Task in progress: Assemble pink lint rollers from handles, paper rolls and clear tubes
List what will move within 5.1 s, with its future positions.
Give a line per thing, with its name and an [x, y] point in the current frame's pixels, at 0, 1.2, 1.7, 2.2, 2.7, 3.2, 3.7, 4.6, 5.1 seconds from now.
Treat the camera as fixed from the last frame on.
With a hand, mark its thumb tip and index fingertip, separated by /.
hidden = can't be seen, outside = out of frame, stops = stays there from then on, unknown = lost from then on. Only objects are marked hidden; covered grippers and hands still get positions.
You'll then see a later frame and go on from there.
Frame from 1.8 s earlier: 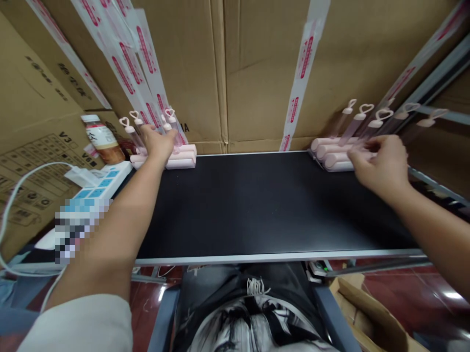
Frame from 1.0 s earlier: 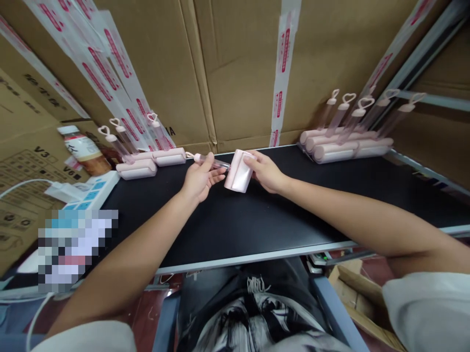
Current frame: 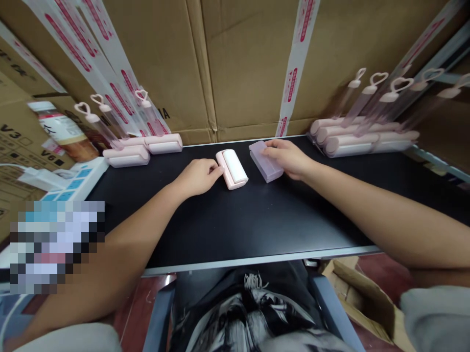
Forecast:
translucent roller cover: [266, 161] [260, 140] [270, 138] stops
white paper roll: [234, 166] [233, 168] [244, 172] [249, 185] [256, 173] [267, 148] [251, 167] [252, 177] [252, 177]
pink roller frame: [225, 171] [223, 173] [228, 165] [233, 167] [238, 170] [245, 174] [205, 172] [204, 165] [204, 165]
round pink end cap: hidden hidden hidden hidden hidden [262, 127] [237, 165] [235, 179] [235, 179]
left hand: [223, 169]/[216, 178] [225, 171]/[218, 179] [236, 178]/[231, 163] [246, 183]/[228, 185] [252, 164]/[230, 172] [248, 170]/[239, 177] [231, 186]/[227, 187] [234, 183]/[239, 174] [233, 183]/[238, 172]
right hand: [257, 152]/[259, 149] [258, 145]/[252, 133] [239, 188]/[235, 166] [233, 203]/[231, 182] [239, 190]/[240, 173] [256, 149]/[256, 155] [247, 178]/[245, 166] [248, 190]/[239, 174] [248, 188]/[239, 172]

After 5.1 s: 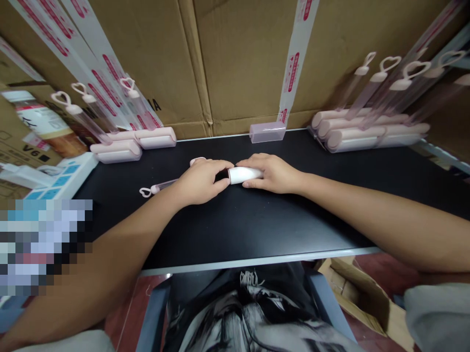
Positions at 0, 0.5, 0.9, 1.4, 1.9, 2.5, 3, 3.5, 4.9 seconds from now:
white paper roll: [245, 175] [239, 169] [238, 170] [235, 166] [235, 163] [278, 133] [294, 123] [290, 118] [290, 118]
round pink end cap: [229, 176] [221, 171] [221, 171] [217, 169] [215, 169] [223, 173] [226, 174] [227, 175] [258, 153]
round pink end cap: hidden [260, 166] [260, 167] [260, 165] [260, 165] [261, 165] [261, 165] [261, 165] [271, 150]
left hand: [227, 180]/[233, 169] [218, 176]/[224, 166] [218, 176]/[222, 164] [215, 175]/[219, 170] [213, 174]/[218, 169] [216, 177]/[222, 173] [220, 178]/[226, 175] [221, 180]/[228, 176] [217, 169]/[222, 164]
right hand: [243, 186]/[234, 169] [261, 171]/[248, 155] [259, 171]/[249, 160] [260, 169]/[249, 159] [252, 169]/[245, 154] [283, 118]/[292, 99] [292, 115]/[305, 102] unknown

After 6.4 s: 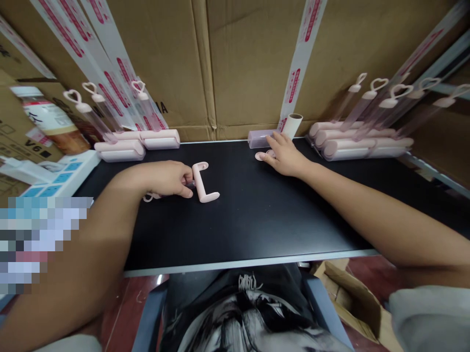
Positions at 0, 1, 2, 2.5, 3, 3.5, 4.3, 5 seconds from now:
pink roller frame: [201, 184] [245, 188] [285, 165] [263, 145] [260, 146] [262, 147] [265, 148] [266, 146]
clear handle tube: [178, 187] [226, 178] [208, 161] [216, 170] [216, 172] [217, 173] [215, 171] [240, 173]
pink heart-loop cap: [151, 197] hidden hidden hidden hidden hidden hidden [220, 175]
left hand: [189, 195]/[187, 190] [241, 193]/[226, 169] [226, 163]/[204, 175] [230, 174]/[211, 182] [231, 176]/[212, 183] [231, 176]/[213, 182] [229, 174]/[212, 181] [225, 181]/[227, 172]
right hand: [259, 155]/[266, 138] [248, 184]/[232, 183] [270, 164]/[259, 167] [266, 143]/[268, 144] [264, 145]/[267, 147] unknown

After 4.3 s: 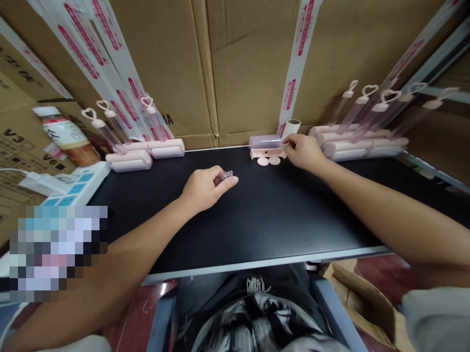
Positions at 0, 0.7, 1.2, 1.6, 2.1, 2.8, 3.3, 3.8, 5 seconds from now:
clear handle tube: [224, 176] [246, 177] [249, 181] [302, 128] [296, 141] stops
pink heart-loop cap: hidden [227, 179] [224, 183] [216, 174] [221, 183] [221, 184] [235, 196] [246, 205] [298, 147]
left hand: [236, 179]/[220, 186] [232, 185]/[233, 177] [234, 184]/[230, 182] [219, 176]/[216, 170] [226, 188]/[225, 184] [232, 190]/[223, 190] [244, 205]/[237, 183] [254, 220]/[249, 194] [247, 210]/[243, 204]
right hand: [288, 147]/[282, 145] [255, 178]/[260, 178] [254, 187]/[244, 181] [300, 126]/[311, 124] [292, 140]/[297, 140] [288, 146]/[293, 144] [255, 197]/[244, 192] [250, 207]/[256, 209] [300, 154]/[296, 153]

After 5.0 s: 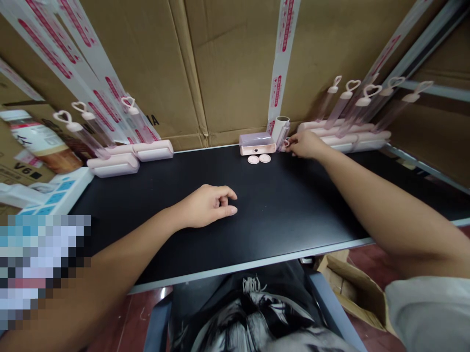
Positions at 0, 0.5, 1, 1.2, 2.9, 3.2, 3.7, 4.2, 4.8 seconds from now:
pink roller frame with heart handle: [112, 160] [112, 163] [125, 162] [175, 154] hidden [218, 151] [219, 195] [222, 194] [226, 194]
translucent roller cover: [115, 170] [122, 171] [128, 172] [182, 166] hidden [198, 152] [216, 146] [216, 149] [212, 150]
white paper roll: [114, 168] [121, 169] [127, 170] [180, 164] hidden [230, 152] [228, 185] [232, 181] [234, 183]
left hand: [237, 211]/[234, 205] [153, 123]/[164, 142] [138, 140]/[118, 149] [163, 134]/[152, 141] unknown
right hand: [289, 151]/[285, 150] [308, 126]/[300, 127] [262, 157]/[255, 158] [216, 185]/[215, 169] [202, 157]/[197, 147] [221, 159]/[224, 148] [224, 199]/[225, 189] [224, 196]/[227, 186] [220, 191]/[228, 185]

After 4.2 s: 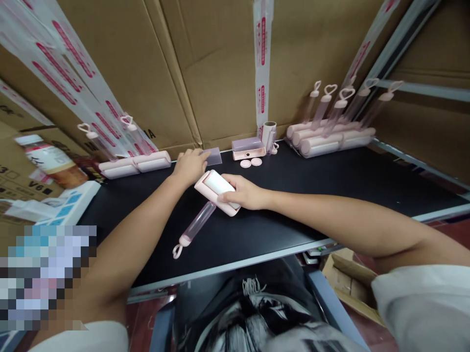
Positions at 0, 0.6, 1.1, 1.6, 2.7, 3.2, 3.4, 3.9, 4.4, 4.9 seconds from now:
pink roller frame with heart handle: [214, 198] [218, 199] [212, 206] [212, 204] [212, 204] [215, 201] [215, 202] [212, 209] stops
white paper roll: [221, 187] [224, 188] [219, 197] [220, 196] [215, 189] [223, 177] [225, 172] [224, 177] stops
left hand: [205, 161]/[210, 154] [217, 170]/[207, 174] [214, 175]/[206, 184] [213, 175]/[206, 182] [213, 167]/[202, 178] [213, 167]/[206, 176] [213, 169]/[200, 180] [206, 175]/[208, 167] [210, 184]/[214, 174] [208, 185]/[211, 171]
right hand: [215, 201]/[220, 191] [212, 196]/[220, 190] [233, 147]/[236, 149] [232, 149]/[228, 147] [210, 199]/[209, 187] [217, 184]/[219, 175] [220, 178]/[222, 171] [221, 188]/[216, 172] stops

